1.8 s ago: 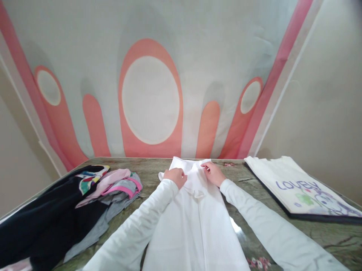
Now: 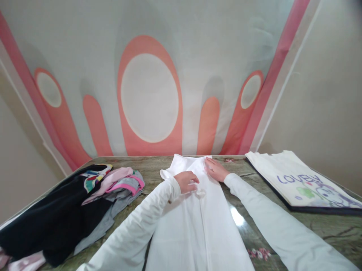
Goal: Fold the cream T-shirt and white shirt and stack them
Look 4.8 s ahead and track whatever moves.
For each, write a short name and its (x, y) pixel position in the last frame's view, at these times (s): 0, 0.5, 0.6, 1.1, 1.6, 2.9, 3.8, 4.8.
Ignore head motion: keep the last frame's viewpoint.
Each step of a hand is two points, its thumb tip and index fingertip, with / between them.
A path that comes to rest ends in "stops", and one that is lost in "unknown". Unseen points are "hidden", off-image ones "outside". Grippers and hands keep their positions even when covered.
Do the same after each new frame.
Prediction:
left hand: (195, 188)/(200, 184) (193, 191)/(197, 186) (192, 191)/(196, 185) (191, 185)/(193, 182) (203, 190)/(204, 179) (201, 184)/(200, 174) (168, 173)/(167, 172) (180, 162)/(177, 160)
right hand: (206, 168)/(204, 161) (207, 183)/(206, 183) (206, 193)/(204, 188) (205, 197)/(203, 195) (209, 187)/(206, 177) (203, 172)/(204, 163) (192, 195)/(187, 181) (187, 198)/(180, 179)

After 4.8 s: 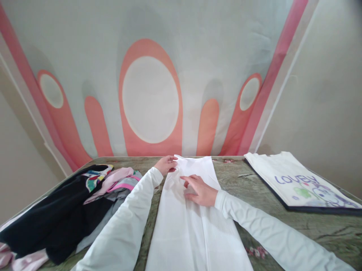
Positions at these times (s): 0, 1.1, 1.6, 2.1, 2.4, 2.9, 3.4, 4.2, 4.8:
white shirt: (195, 218) (196, 218) (197, 220) (197, 218) (197, 218) (197, 219) (196, 221) (197, 223) (197, 225)
left hand: (180, 163)/(177, 160) (182, 173)/(184, 167) (182, 171)/(182, 164) (178, 171)/(176, 165) (182, 174)/(181, 167) (182, 174)/(181, 166) (187, 179)/(187, 171) (190, 179)/(189, 170) (187, 188)/(183, 189)
right hand: (187, 198)/(180, 179) (203, 175)/(204, 175) (205, 177)/(203, 175) (206, 175)/(204, 174) (201, 177)/(197, 170) (202, 177)/(197, 171) (203, 175)/(198, 171) (197, 186)/(193, 186) (201, 187)/(198, 184)

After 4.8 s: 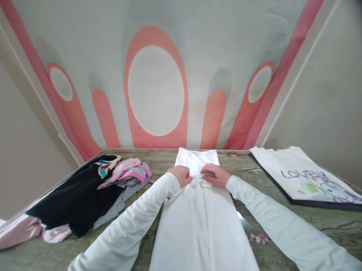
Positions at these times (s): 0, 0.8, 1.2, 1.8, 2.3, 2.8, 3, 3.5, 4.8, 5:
white shirt: (200, 212) (201, 213) (201, 212) (201, 210) (199, 203) (198, 197) (199, 197) (198, 199) stops
left hand: (191, 178)/(187, 179) (192, 188)/(192, 184) (201, 184)/(198, 183) (196, 176)/(196, 178) (178, 154)/(181, 150) (180, 149)/(183, 148) (181, 150)/(183, 149) (179, 147)/(178, 147) (178, 147)/(177, 143) (178, 149)/(181, 144)
right hand: (205, 178)/(201, 176) (213, 168)/(206, 168) (213, 175)/(203, 174) (214, 171)/(205, 171) (208, 167)/(205, 167) (209, 168)/(205, 167) (209, 168)/(205, 167) (209, 168)/(205, 167) stops

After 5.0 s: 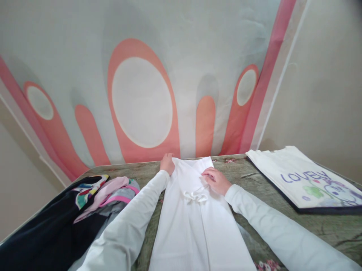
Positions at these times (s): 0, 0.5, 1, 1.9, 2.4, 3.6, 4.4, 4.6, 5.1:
white shirt: (197, 218) (197, 219) (196, 217) (197, 218) (197, 219) (204, 246) (209, 256) (208, 257) (202, 254)
left hand: (171, 161)/(174, 155) (177, 166)/(175, 160) (171, 161)/(172, 158) (173, 161)/(175, 161) (171, 158)/(171, 159) (188, 203)/(188, 188) (188, 201)/(189, 188) stops
right hand: (205, 177)/(202, 177) (204, 181)/(200, 180) (204, 181)/(200, 180) (204, 181)/(200, 180) (204, 181)/(200, 180) (209, 177)/(207, 169) (203, 234)/(200, 237) (202, 236)/(201, 240) (210, 242)/(198, 244)

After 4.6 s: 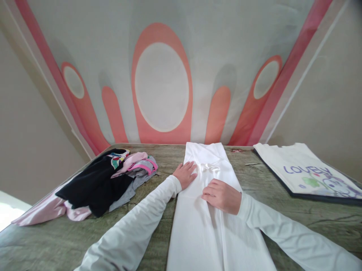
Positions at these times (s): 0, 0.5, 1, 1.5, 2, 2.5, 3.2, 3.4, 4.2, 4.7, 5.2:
white shirt: (209, 212) (206, 210) (209, 207) (211, 206) (212, 208) (212, 211) (206, 208) (206, 207) (213, 205) (221, 212) (213, 208)
left hand: (197, 175)/(198, 166) (195, 175)/(197, 168) (202, 182)/(204, 172) (201, 183)/(205, 176) (207, 190)/(209, 176) (206, 187)/(208, 175) (195, 196)/(198, 182) (195, 196)/(198, 182) (201, 205)/(208, 192) (217, 241)/(220, 210) (202, 216)/(202, 191)
right hand: (208, 197)/(205, 200) (213, 201)/(204, 201) (215, 186)/(208, 186) (219, 178)/(211, 179) (227, 176)/(219, 179) (219, 184)/(213, 183) (210, 238)/(214, 239) (216, 249)/(215, 245) (231, 267)/(217, 260) (223, 180)/(221, 168) (222, 184)/(217, 169)

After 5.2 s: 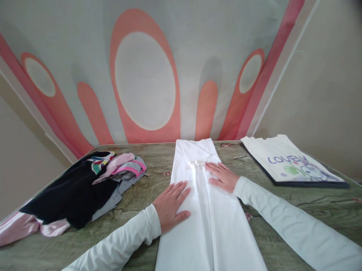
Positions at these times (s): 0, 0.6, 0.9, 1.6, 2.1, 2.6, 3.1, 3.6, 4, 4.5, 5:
white shirt: (203, 205) (204, 201) (203, 197) (199, 187) (199, 185) (198, 184) (198, 184) (198, 184) (201, 185) stops
left hand: (192, 214)/(191, 189) (199, 256)/(198, 209) (190, 196)/(191, 179) (184, 149)/(186, 145) (180, 145)/(177, 145) (185, 145)/(185, 144) (186, 144)/(187, 143) (184, 143)/(185, 143) (179, 146)/(179, 137) (192, 153)/(190, 147) (177, 145)/(177, 141)
right hand: (211, 180)/(206, 166) (214, 193)/(207, 173) (213, 168)/(208, 162) (197, 156)/(197, 149) (197, 156)/(197, 149) (193, 141)/(193, 145) (190, 140)/(189, 143) (190, 140)/(188, 142) (213, 140)/(211, 139) (206, 147)/(206, 142) (205, 147)/(208, 140)

